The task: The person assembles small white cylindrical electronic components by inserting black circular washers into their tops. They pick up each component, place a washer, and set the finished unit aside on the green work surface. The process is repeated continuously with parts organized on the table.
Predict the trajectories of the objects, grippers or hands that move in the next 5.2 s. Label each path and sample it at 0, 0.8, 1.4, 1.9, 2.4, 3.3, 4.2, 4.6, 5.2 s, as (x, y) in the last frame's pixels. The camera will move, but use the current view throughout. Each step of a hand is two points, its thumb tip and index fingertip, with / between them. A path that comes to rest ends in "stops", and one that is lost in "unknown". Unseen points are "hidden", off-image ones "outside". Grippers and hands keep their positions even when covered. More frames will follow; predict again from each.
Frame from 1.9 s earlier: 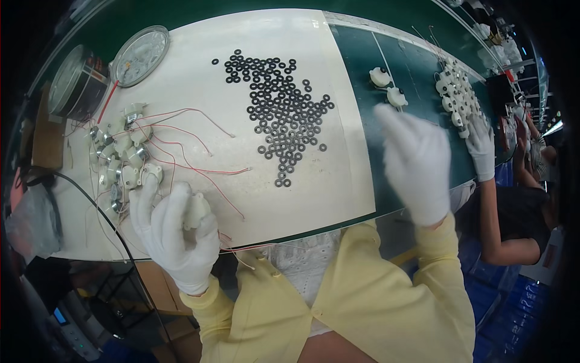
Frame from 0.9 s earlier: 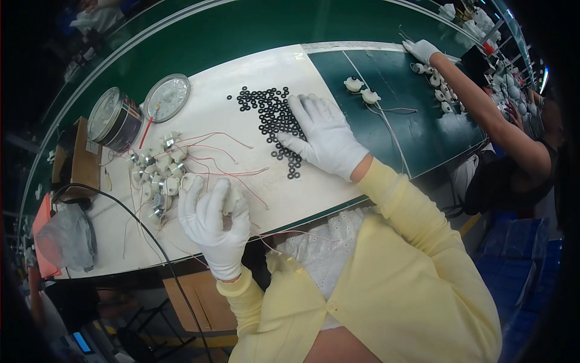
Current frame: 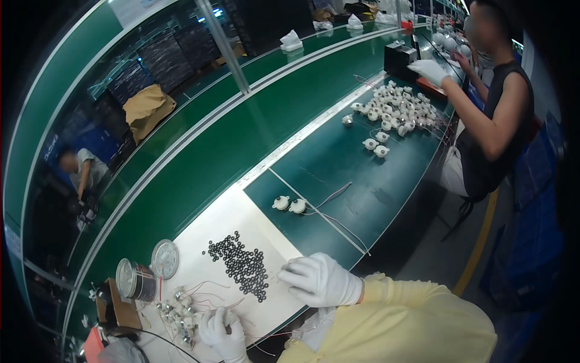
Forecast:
white motor component with wires: (227, 322) (229, 321) (223, 320) (214, 333) (242, 323) (314, 287) (316, 279) (308, 269) (283, 274)
white motor component with wires: hidden hidden hidden (198, 317) (198, 317) hidden (232, 309) (230, 312) (235, 314)
left hand: (229, 316)/(221, 310) (236, 317)/(225, 312) (228, 317)/(217, 310) (218, 329)/(198, 326) (291, 315)/(270, 305) (177, 285)/(175, 292) (232, 309)/(214, 290) (233, 309)/(210, 295) (237, 309)/(226, 308)
right hand: (293, 289)/(281, 273) (298, 297)/(289, 287) (299, 305)/(291, 296) (308, 303)/(300, 294) (294, 308)/(261, 296) (316, 255)/(298, 294) (333, 257)/(311, 275) (315, 271)/(307, 260) (294, 270)/(283, 262)

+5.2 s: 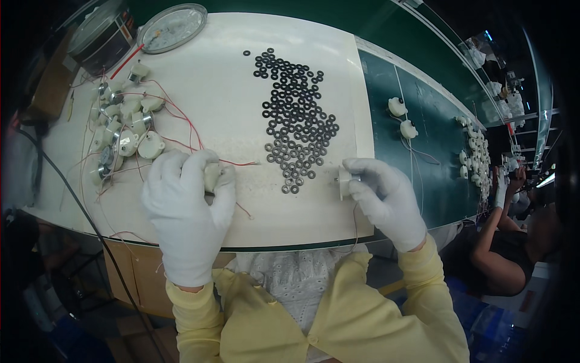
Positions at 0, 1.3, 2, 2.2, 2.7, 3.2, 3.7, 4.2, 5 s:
white motor component with wires: (347, 183) (334, 156) (334, 172) (340, 179) (340, 176) (349, 171) (381, 162) (380, 147) (395, 123)
white motor component with wires: (212, 177) (223, 176) (221, 176) (220, 177) (217, 179) (210, 173) (203, 179) (210, 183) (331, 291)
left hand: (223, 171)/(210, 161) (229, 173)/(214, 161) (228, 173)/(214, 158) (227, 174)/(213, 157) (226, 174)/(212, 162) (226, 170)/(211, 158) (219, 174)/(206, 160) (222, 180)/(213, 158) (347, 320)/(331, 240)
right hand: (351, 187)/(345, 166) (342, 160)/(338, 141) (350, 180)/(339, 166) (355, 185)/(343, 172) (343, 185)/(341, 172) (347, 177)/(346, 160) (396, 193)/(396, 182) (375, 153)/(384, 137) (306, 286)/(315, 273)

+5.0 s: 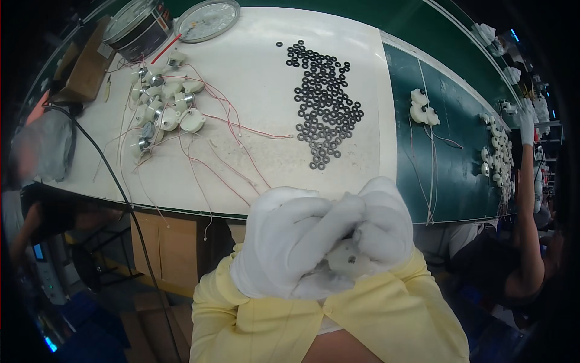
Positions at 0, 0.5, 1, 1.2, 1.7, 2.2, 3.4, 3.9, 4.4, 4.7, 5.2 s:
white motor component with wires: (349, 259) (393, 190) (375, 165) (377, 165) (366, 165) (350, 156) (386, 170) (405, 169) (424, 144) (430, 127) (431, 128)
white motor component with wires: (191, 121) (196, 118) (205, 132) (209, 139) (220, 160) (219, 160) (212, 158) (209, 158) (205, 165) (199, 173) (363, 242)
black washer: hidden hidden hidden hidden hidden hidden (384, 162) (405, 162) (424, 134) (432, 121) (434, 123)
left hand: (360, 286)/(353, 208) (195, 114)/(184, 107) (202, 114)/(193, 106) (209, 126)/(201, 119) (233, 146)/(226, 134) (232, 148)/(224, 132) (222, 149)/(217, 132) (220, 150)/(214, 134) (220, 156)/(195, 122) (208, 163)/(204, 145) (361, 254)/(352, 222)
right hand: (327, 256)/(336, 241) (396, 189)/(383, 155) (374, 167)/(370, 148) (377, 169)/(371, 148) (369, 169)/(364, 150) (350, 165)/(349, 145) (410, 167)/(409, 158) (395, 176)/(409, 144) (419, 151)/(431, 137) (428, 146)/(434, 136) (403, 252)/(325, 207)

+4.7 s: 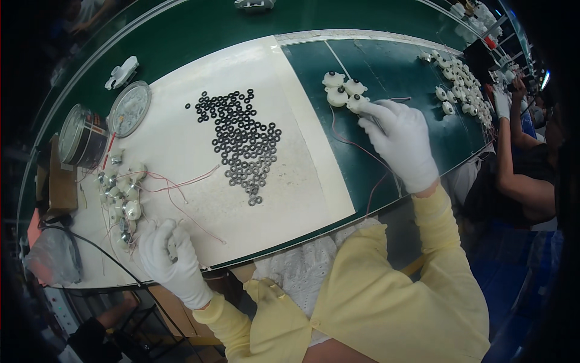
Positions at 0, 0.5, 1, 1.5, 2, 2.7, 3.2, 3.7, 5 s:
white motor component with wires: (172, 245) (295, 262) (328, 247) (352, 235) (357, 242) (361, 248) (363, 250) (357, 261) (311, 196)
white motor component with wires: hidden hidden hidden hidden (168, 199) (168, 199) (168, 199) (185, 204) (264, 218)
pile of white wired motors: (121, 194) (121, 194) (128, 197) (134, 200) (140, 203) (143, 213) (143, 209) stops
left hand: (177, 234)/(165, 223) (297, 276)/(278, 251) (167, 167)/(137, 140) (148, 151)/(138, 143) (114, 174)/(105, 164) (114, 204)/(109, 195) (125, 211)/(100, 198) (178, 199)/(171, 193) (253, 222)/(260, 192)
right hand: (367, 123)/(367, 110) (328, 266)/(260, 242) (329, 216)/(316, 252) (349, 235)/(327, 256) (353, 251)/(334, 269) (364, 242)/(336, 268) (369, 248)/(338, 267) (375, 263)/(334, 272) (309, 198)/(295, 175)

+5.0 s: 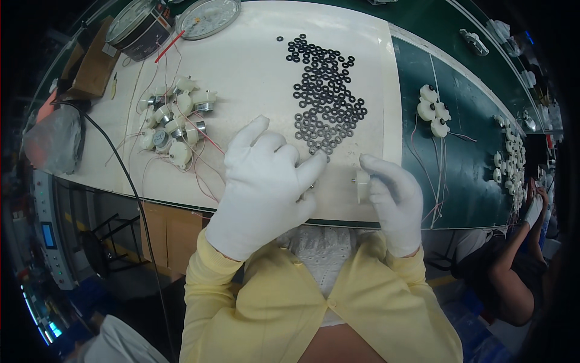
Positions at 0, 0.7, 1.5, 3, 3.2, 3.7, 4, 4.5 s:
white motor component with wires: (363, 185) (362, 177) (350, 162) (386, 179) (380, 180) (392, 173) (392, 173) (390, 181)
white motor component with wires: (306, 184) (282, 183) (291, 187) (280, 185) (280, 187) (277, 187) (275, 186) (268, 186)
black washer: hidden hidden hidden hidden hidden (396, 167) (396, 167) (421, 131)
left hand: (298, 184)/(321, 158) (278, 174)/(278, 165) (283, 174)/(277, 169) (280, 169)/(271, 170) (277, 173)/(277, 164) stops
right hand: (363, 187)/(361, 158) (359, 184)/(360, 154) (339, 173)/(340, 149) (399, 156)/(399, 149) (387, 173)/(387, 155) (412, 170)/(418, 143) (396, 191)/(436, 129) (376, 190)/(392, 156)

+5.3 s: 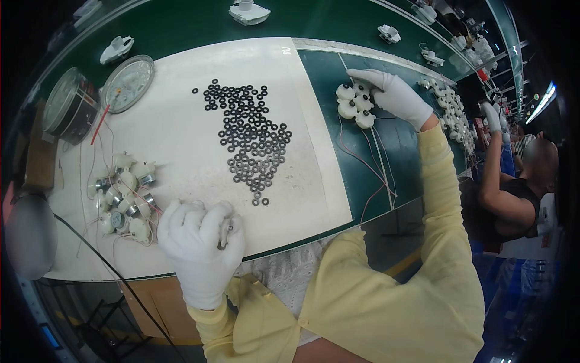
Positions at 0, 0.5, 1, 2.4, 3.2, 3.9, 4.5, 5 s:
white motor component with wires: (225, 231) (212, 235) hidden (317, 185) (317, 193) (290, 193) (308, 214) (316, 188)
white motor component with wires: hidden hidden hidden (207, 221) (198, 213) (195, 215) (193, 216) (190, 215)
left hand: (228, 218)/(224, 211) (216, 230)/(204, 206) (330, 243)/(337, 237) (205, 220)/(203, 204) (201, 207)/(188, 192) (195, 206)/(187, 192) stops
right hand: (375, 93)/(349, 75) (375, 91)/(366, 67) (319, 233)/(283, 195) (315, 196)/(302, 173) (312, 207)/(298, 186) (280, 204)/(273, 186) (299, 217)/(296, 207) (328, 165)/(327, 148)

